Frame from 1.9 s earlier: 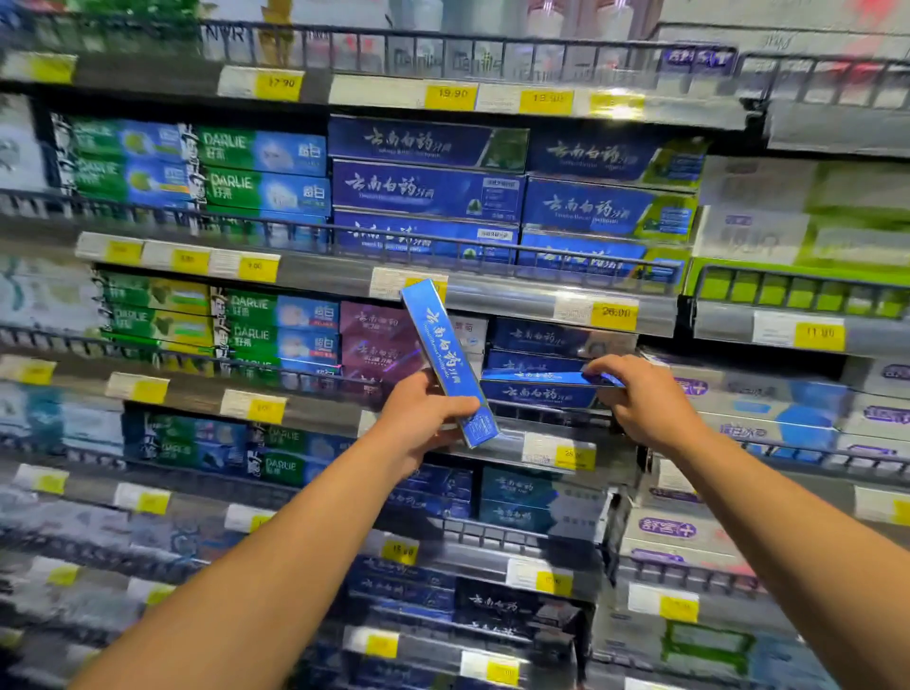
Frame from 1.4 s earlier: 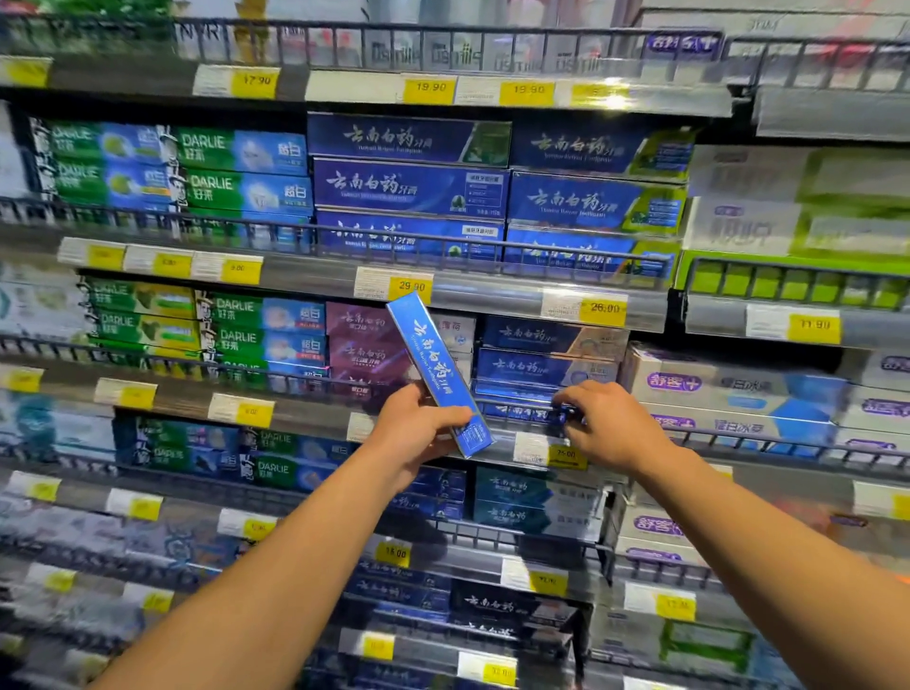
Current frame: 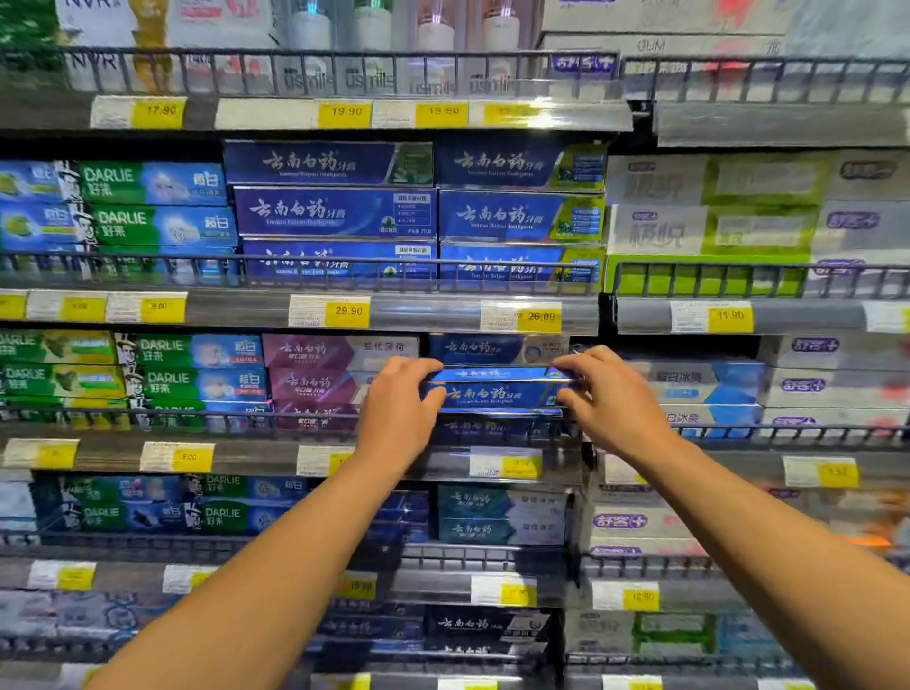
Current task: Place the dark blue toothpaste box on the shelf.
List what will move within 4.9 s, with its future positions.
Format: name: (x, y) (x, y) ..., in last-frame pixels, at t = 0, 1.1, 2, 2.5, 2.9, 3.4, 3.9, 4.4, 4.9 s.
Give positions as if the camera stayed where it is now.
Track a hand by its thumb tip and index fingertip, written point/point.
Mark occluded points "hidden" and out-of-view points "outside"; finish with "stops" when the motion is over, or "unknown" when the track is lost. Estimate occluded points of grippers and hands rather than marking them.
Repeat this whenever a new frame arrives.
left hand: (441, 385)/(438, 360) (452, 429)/(447, 372) (487, 637)/(483, 594) outside outside outside outside outside outside
right hand: (559, 391)/(551, 364) (552, 400)/(536, 378) (544, 646)/(548, 592) outside outside outside outside outside outside

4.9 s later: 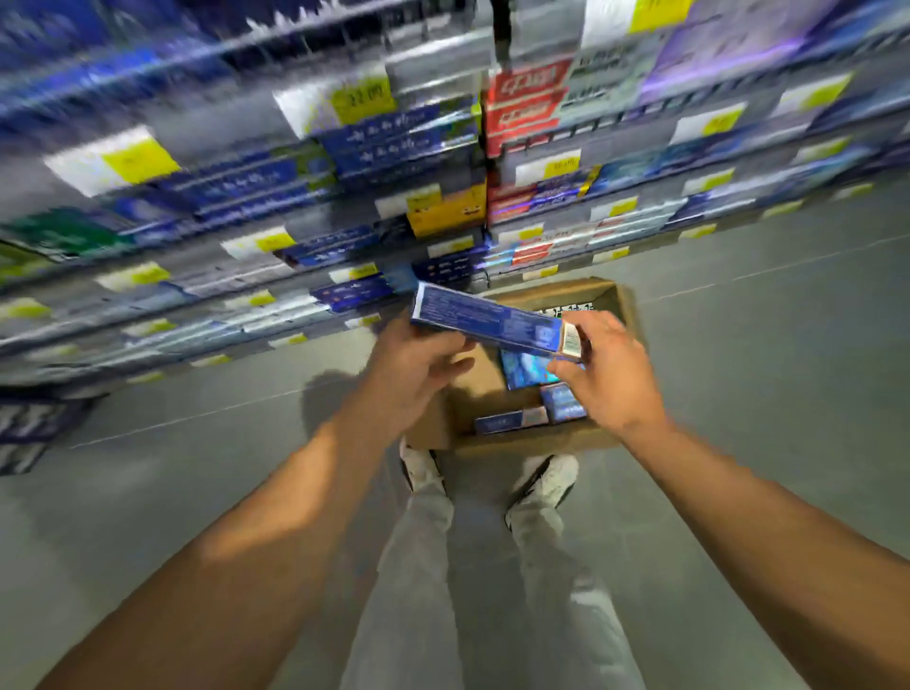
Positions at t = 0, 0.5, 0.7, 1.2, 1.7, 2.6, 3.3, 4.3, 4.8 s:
blue Yunnan Baiyao toothpaste box: (498, 323) (510, 87) outside hidden hidden hidden hidden hidden hidden
left hand: (465, 345)/(465, 318) (339, 61)/(326, 60) outside unknown
right hand: (552, 369)/(555, 331) (666, 107)/(650, 114) outside unknown

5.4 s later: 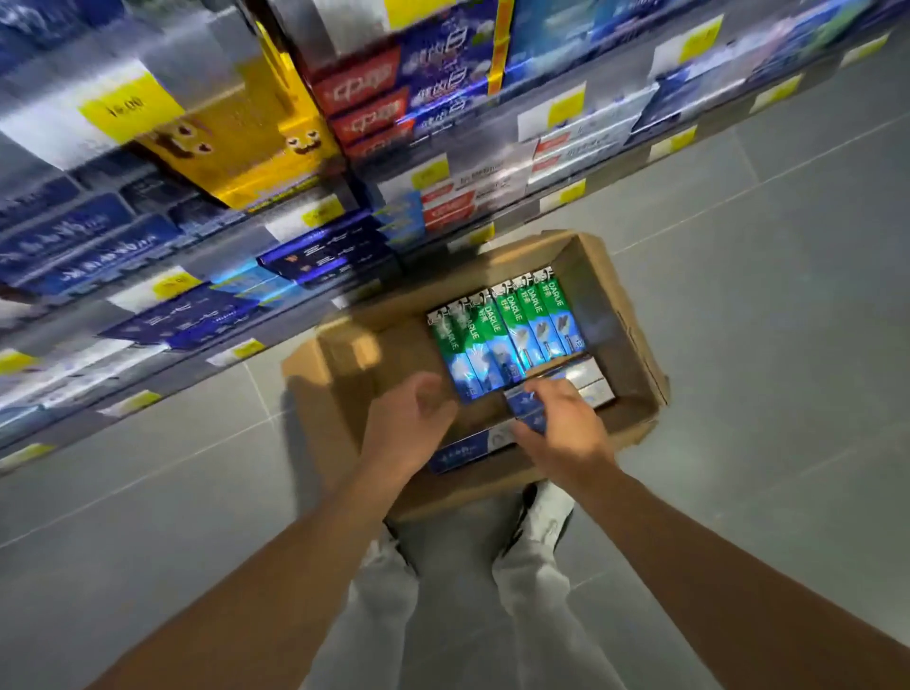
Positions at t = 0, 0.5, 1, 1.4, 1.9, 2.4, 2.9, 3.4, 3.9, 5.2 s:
green and blue Darlie toothpaste box: (455, 354) (455, 354) (450, 350) (449, 350) (454, 348) (417, 361) (412, 374) (171, 489) hidden hidden
green and blue Darlie toothpaste box: (476, 346) (476, 346) (476, 346) (476, 346) (475, 342) (465, 347) (465, 370) (433, 464) hidden hidden
left hand: (455, 402)/(444, 381) (451, 369)/(445, 362) (467, 364)/(440, 363) (467, 367)/(444, 360) (470, 369)/(457, 352) (424, 379)/(410, 366) (426, 398)/(413, 379) (273, 506)/(244, 434) unknown
right hand: (513, 416)/(523, 384) (478, 385)/(484, 368) (494, 370)/(492, 354) (487, 381)/(487, 365) (502, 377)/(498, 364) (467, 397)/(485, 361) (470, 391)/(493, 384) (448, 451)/(497, 430) unknown

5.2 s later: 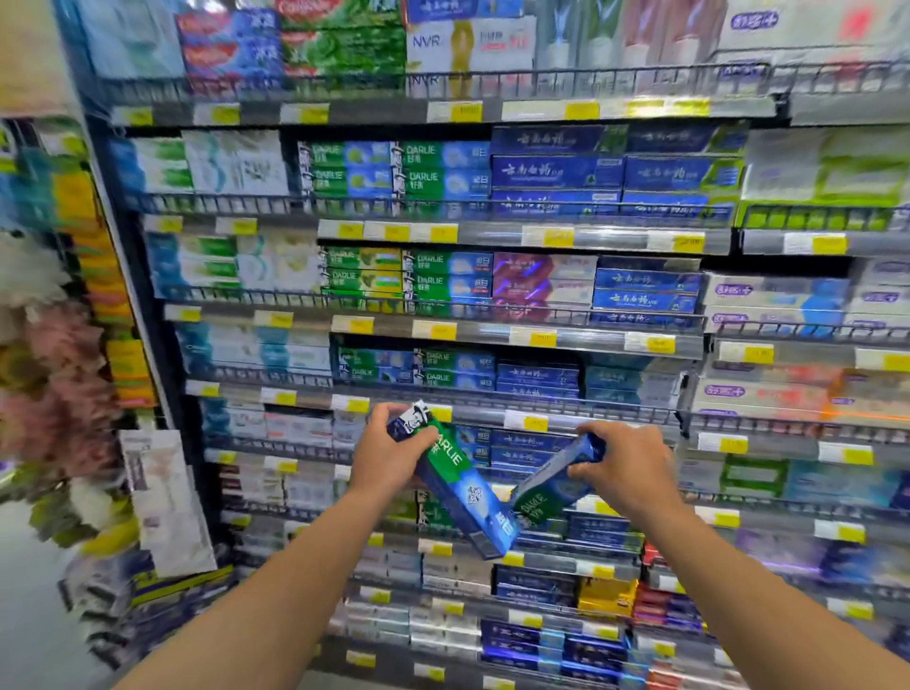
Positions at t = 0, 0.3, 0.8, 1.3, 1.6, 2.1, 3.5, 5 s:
green and blue Darlie toothpaste box: (455, 479) (383, 465) (377, 410) (390, 385) (389, 383) (404, 379) (446, 372) (451, 372)
green and blue Darlie toothpaste box: (552, 484) (501, 434) (471, 393) (459, 377) (460, 385) (450, 383) (444, 391) (444, 391)
left hand: (435, 428)/(415, 413) (363, 429)/(348, 406) (347, 392)/(336, 378) (361, 370)/(352, 362) (363, 369)/(356, 362) (379, 368)/(371, 362) (416, 363)/(404, 357) (567, 608)/(564, 596)
right hand: (560, 469)/(576, 436) (527, 430)/(548, 406) (492, 388)/(512, 375) (481, 370)/(497, 361) (482, 379)/(495, 370) (476, 376)/(475, 377) (478, 379)/(492, 358) (627, 663)/(645, 635)

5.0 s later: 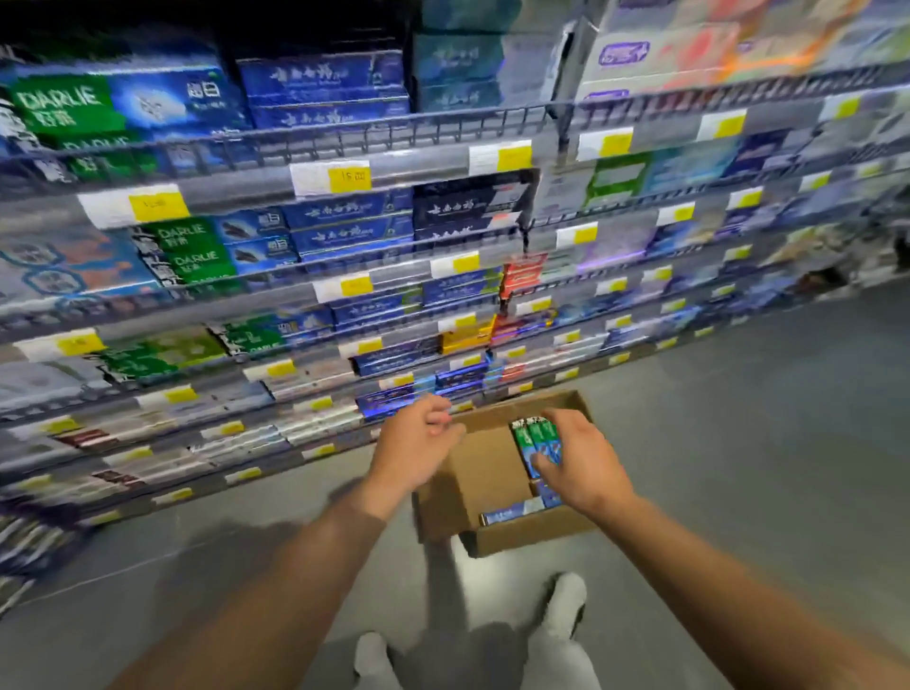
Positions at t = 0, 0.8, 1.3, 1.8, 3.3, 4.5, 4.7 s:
green and blue Darlie toothpaste box: (528, 450) (528, 450) (528, 450) (529, 448) (593, 464) outside outside
left hand: (462, 429)/(455, 412) (592, 403)/(576, 396) (538, 438)/(529, 435) (538, 447)/(520, 446) (530, 455)/(532, 425) outside outside
right hand: (533, 453)/(544, 413) (619, 422)/(617, 403) (563, 452)/(563, 444) (551, 459)/(550, 446) (635, 481)/(625, 458) (169, 435)/(171, 372) (132, 317)/(149, 251)

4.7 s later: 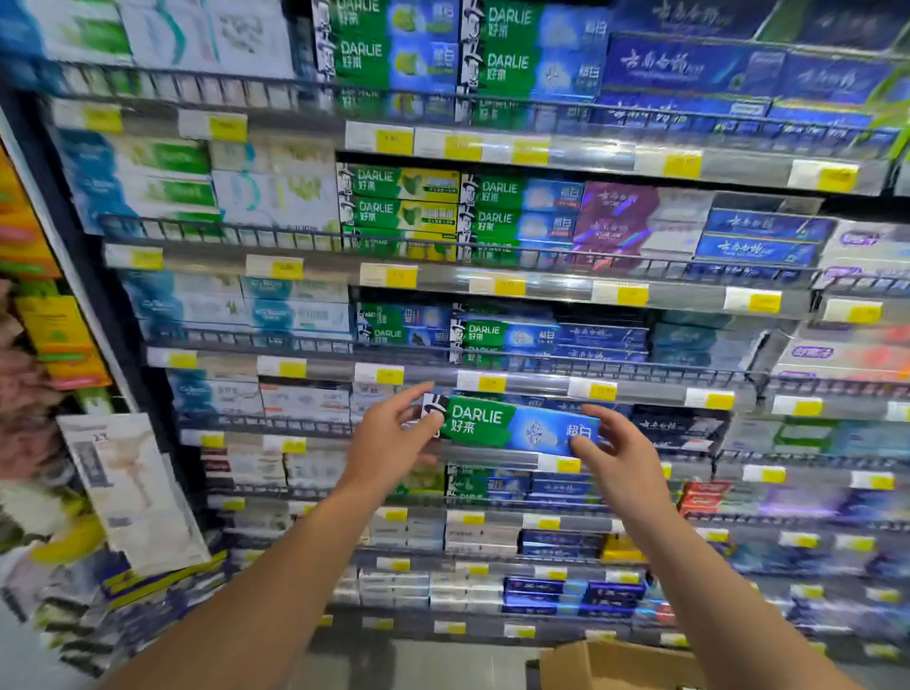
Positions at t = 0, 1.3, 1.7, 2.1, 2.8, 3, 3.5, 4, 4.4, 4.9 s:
green and blue Darlie toothpaste box: (512, 427) (515, 314) (510, 313) (509, 309) (509, 309) (509, 309) hidden hidden hidden hidden
left hand: (438, 415)/(434, 378) (467, 306)/(449, 297) (464, 309)/(460, 304) (461, 316)/(439, 306) (584, 573)/(577, 553) (661, 626)/(649, 602) outside/(788, 679) outside/(754, 685) outside outside
right hand: (571, 435)/(578, 407) (558, 314)/(567, 306) (551, 316)/(559, 313) (559, 321)/(571, 310) (636, 614)/(648, 594) outside/(741, 673) outside outside outside outside

